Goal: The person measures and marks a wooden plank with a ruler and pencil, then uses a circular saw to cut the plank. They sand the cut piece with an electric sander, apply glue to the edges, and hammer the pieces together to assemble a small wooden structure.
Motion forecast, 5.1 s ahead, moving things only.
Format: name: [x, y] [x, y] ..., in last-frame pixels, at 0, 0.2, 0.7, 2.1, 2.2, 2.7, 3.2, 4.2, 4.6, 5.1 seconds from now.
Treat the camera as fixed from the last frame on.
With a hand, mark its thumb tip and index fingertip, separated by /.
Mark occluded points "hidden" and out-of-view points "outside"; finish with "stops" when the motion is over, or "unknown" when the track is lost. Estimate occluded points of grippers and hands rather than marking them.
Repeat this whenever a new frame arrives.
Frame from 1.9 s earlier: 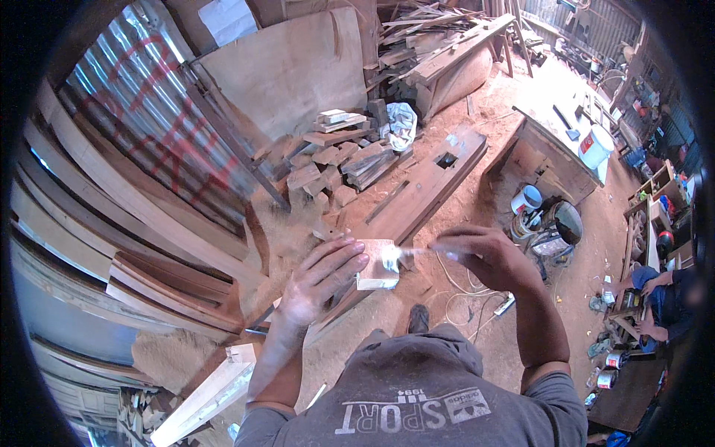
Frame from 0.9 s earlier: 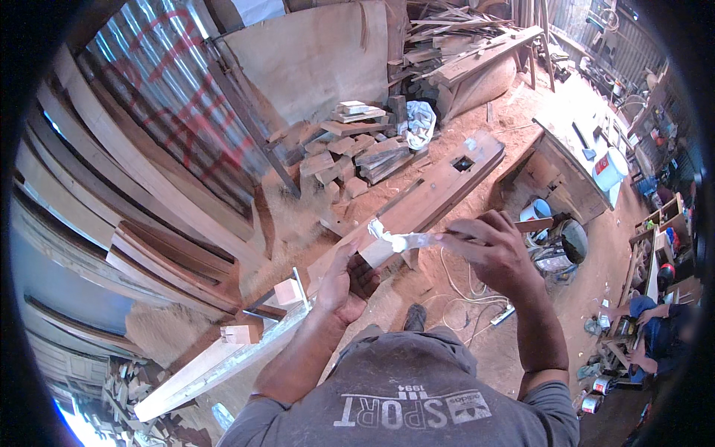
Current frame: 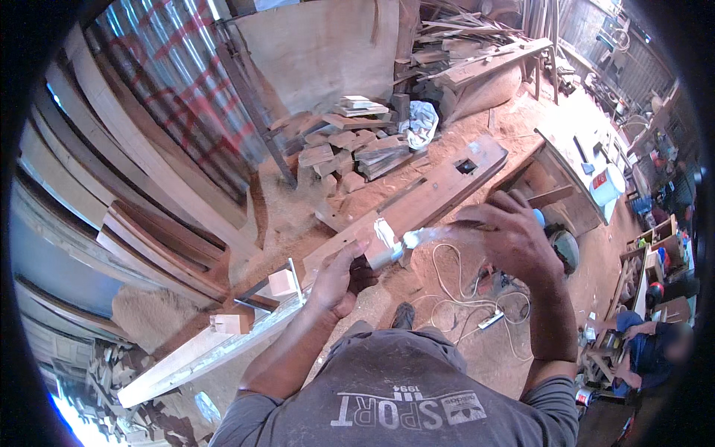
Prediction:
small wooden block: [378, 245] [378, 254] [373, 264] [366, 273] [350, 259] [344, 245] [348, 247] [341, 247] stops
long flat glue spreader: [475, 225] [471, 229] [463, 230] [445, 240] [449, 236] [444, 257] [448, 263] [405, 242] [288, 342] outside
left hand: [362, 239]/[368, 250] [371, 254]/[369, 252] [368, 275]/[358, 258] [348, 286]/[356, 266] [339, 276]/[338, 250] [347, 255]/[336, 239] [346, 259]/[341, 238] [369, 277]/[346, 256] [310, 372]/[316, 367] outside
right hand: [475, 250]/[454, 232] [473, 249]/[449, 235] [468, 248]/[437, 236] [435, 254]/[423, 245] [443, 248]/[433, 240] [452, 267]/[449, 257] [455, 273]/[450, 262] [406, 239]/[396, 241] [297, 342]/[289, 338] [300, 401]/[305, 399]

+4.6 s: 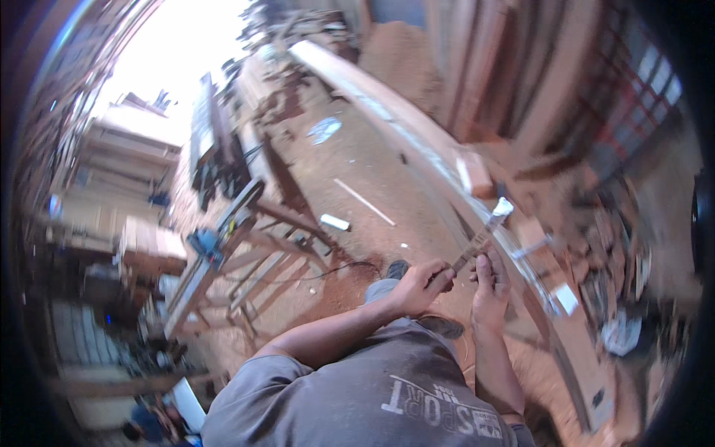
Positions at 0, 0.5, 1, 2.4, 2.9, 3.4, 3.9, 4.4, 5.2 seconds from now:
long flat glue spreader: [475, 245] [255, 212] [242, 212] hidden hidden hidden hidden hidden hidden
hatchet with dark steel head: outside outside outside outside outside outside outside outside [605, 374]
left hand: [446, 272]/[447, 275] [264, 229]/[259, 229] [261, 220]/[250, 222] [477, 333]/[480, 325] [502, 342]/[495, 333] [465, 371]/[456, 364] [454, 340]/[455, 336] [536, 284]/[559, 267] [546, 298]/[564, 279]
right hand: [482, 259]/[481, 247] [386, 247]/[388, 251] [412, 263]/[418, 264] outside outside outside outside outside [572, 382]/[581, 374]

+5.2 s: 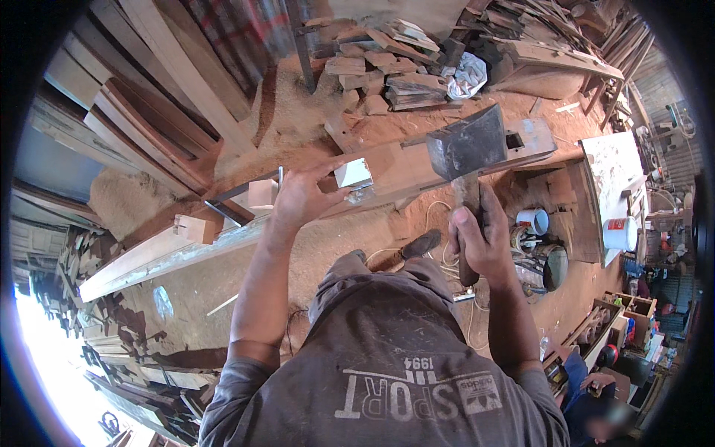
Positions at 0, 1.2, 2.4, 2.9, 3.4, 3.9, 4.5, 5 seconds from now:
hatchet with dark steel head: [467, 168] [382, 157] [362, 162] [363, 166] [355, 156] [380, 123] [366, 154] [360, 176]
left hand: [348, 193]/[339, 163] [350, 192]/[340, 162] [318, 223]/[290, 173] [318, 224]/[294, 173] [313, 221]/[291, 175] stops
right hand: [455, 210]/[456, 187] [399, 184]/[403, 166] [379, 182]/[390, 159] [377, 186]/[388, 171] [370, 180]/[379, 161] [374, 169]/[388, 150] [378, 178]/[390, 159] [371, 195]/[385, 179]

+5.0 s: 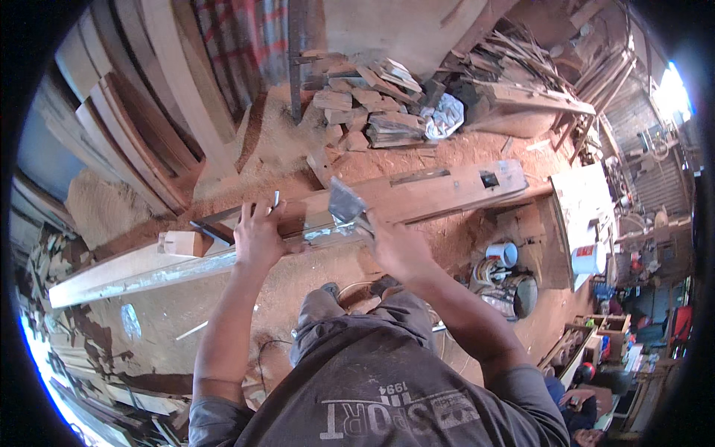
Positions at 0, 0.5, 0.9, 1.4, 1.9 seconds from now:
hatchet with dark steel head: [352, 212] [395, 305] [417, 319] [440, 332] [388, 287]
left hand: [303, 250]/[280, 206] [300, 267]/[271, 217] [296, 273]/[267, 221] [300, 274]/[270, 222] [304, 250]/[279, 197]
right hand: [361, 231]/[374, 216] [411, 317]/[414, 309] [404, 308]/[402, 301] [407, 315]/[406, 309] [388, 303]/[393, 300]

